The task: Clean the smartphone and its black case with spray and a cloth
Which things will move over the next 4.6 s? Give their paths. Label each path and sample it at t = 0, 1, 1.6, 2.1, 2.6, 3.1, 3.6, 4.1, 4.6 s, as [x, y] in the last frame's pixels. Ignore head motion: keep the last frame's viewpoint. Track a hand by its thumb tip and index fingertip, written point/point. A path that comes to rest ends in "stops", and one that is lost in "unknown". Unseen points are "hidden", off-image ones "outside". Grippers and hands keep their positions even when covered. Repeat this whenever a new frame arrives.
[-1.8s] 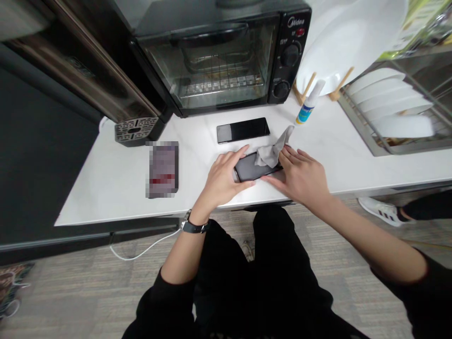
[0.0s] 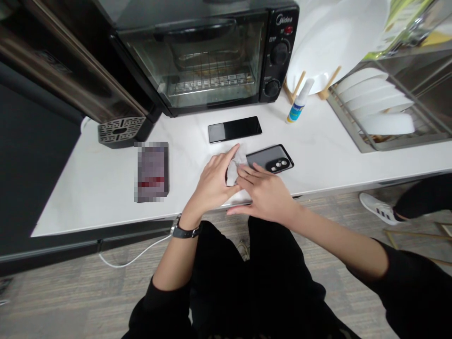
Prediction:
smartphone in black case: [262, 162] [258, 163] [252, 163] [259, 161] [259, 157] [263, 159] [263, 156] [259, 156] [259, 156]
gray cleaning cloth: [237, 167] [247, 163] [277, 159] [314, 149] [259, 154] [282, 149] [248, 164] [268, 144] [257, 157]
left hand: [248, 182]/[241, 145] [247, 183]/[238, 144] [244, 184]/[234, 138] [240, 171]/[238, 169] [239, 175]/[245, 167] [242, 175]/[250, 164] [231, 182]/[238, 184] [237, 174]/[242, 170] [236, 176]/[240, 175]
right hand: [230, 212]/[237, 177] [250, 186]/[253, 165] [287, 146]/[283, 151] [322, 141]/[314, 141] [257, 167]/[241, 157] [282, 156]/[270, 144] [239, 184]/[224, 167] [250, 170]/[238, 154] [252, 171]/[235, 153]

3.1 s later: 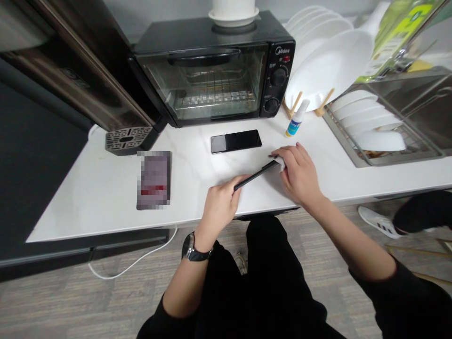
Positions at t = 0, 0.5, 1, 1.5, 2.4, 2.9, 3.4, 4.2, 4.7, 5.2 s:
gray cleaning cloth: [281, 162] [248, 175] [267, 157] [257, 169] [249, 173] [274, 159] [252, 168] [269, 159] [266, 155] [281, 151]
left hand: [242, 186]/[250, 176] [231, 192]/[237, 194] [237, 185]/[242, 180] [237, 186]/[240, 186] [233, 192]/[236, 197] [241, 183]/[243, 181] [231, 192]/[235, 195] [238, 183]/[242, 183] [240, 183]/[242, 183] [241, 182]/[243, 182]
right hand: [280, 168]/[269, 157] [239, 194]/[225, 178] [249, 181]/[239, 166] [252, 183]/[236, 165] [236, 193]/[220, 174] [275, 161]/[261, 151] [233, 193]/[219, 179] [249, 175]/[235, 162] [256, 173]/[241, 166] [266, 166]/[250, 158]

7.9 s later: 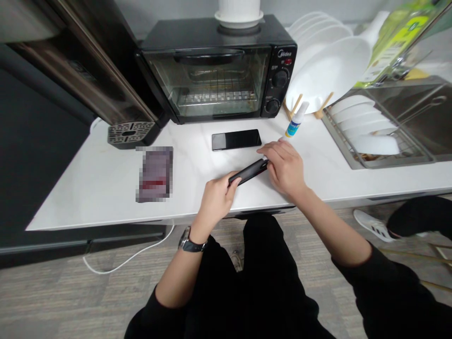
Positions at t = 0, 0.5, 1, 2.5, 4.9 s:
smartphone in black case: [255, 169] [258, 167] [256, 167] hidden [244, 137]
gray cleaning cloth: [278, 145] [252, 163] [272, 151] [232, 139] [240, 126]
left hand: [239, 179]/[242, 177] [228, 188]/[234, 191] [239, 180]/[240, 176] unknown
right hand: [269, 161]/[254, 154] [225, 187]/[214, 174] [277, 157]/[261, 149] [255, 151]/[227, 140] [257, 125]/[234, 115]

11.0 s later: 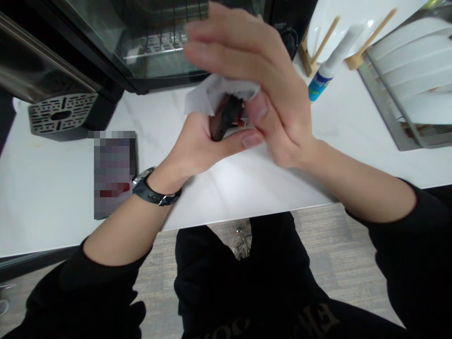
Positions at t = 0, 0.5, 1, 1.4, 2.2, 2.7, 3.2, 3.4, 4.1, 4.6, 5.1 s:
smartphone in black case: [226, 115] [234, 140] [240, 159] [235, 157] [237, 196] [226, 187] [224, 182] [225, 183] [232, 167] [225, 191] [222, 193]
gray cleaning cloth: [215, 92] [217, 99] [288, 54] [274, 95] [245, 148] [263, 150] [256, 150] [301, 126] [214, 215] [217, 196] [223, 166]
right hand: [273, 96]/[189, 53] [272, 91]/[214, 104] outside/[289, 53] [295, 89]/[265, 45] [261, 150]/[233, 138] [298, 110]/[283, 104] [266, 158]/[265, 150] [306, 120]/[295, 123] [230, 226]/[219, 216] [232, 219]/[222, 212] [250, 169]/[221, 155]

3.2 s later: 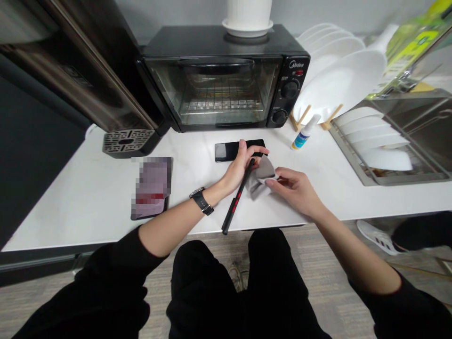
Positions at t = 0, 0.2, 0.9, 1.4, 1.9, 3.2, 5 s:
smartphone in black case: [237, 197] [238, 198] [244, 186] [236, 205] [233, 208] hidden [241, 178]
gray cleaning cloth: [261, 176] [291, 162] [230, 219] [232, 206] [239, 184] [228, 209] [230, 226]
left hand: [243, 134]/[270, 156] [244, 134]/[273, 156] [250, 135]/[273, 158] stops
right hand: [269, 182]/[268, 177] [293, 159]/[287, 161] [242, 228]/[233, 221] [243, 223]/[235, 219] [257, 189]/[241, 176] [249, 211]/[229, 201] [248, 231]/[225, 225]

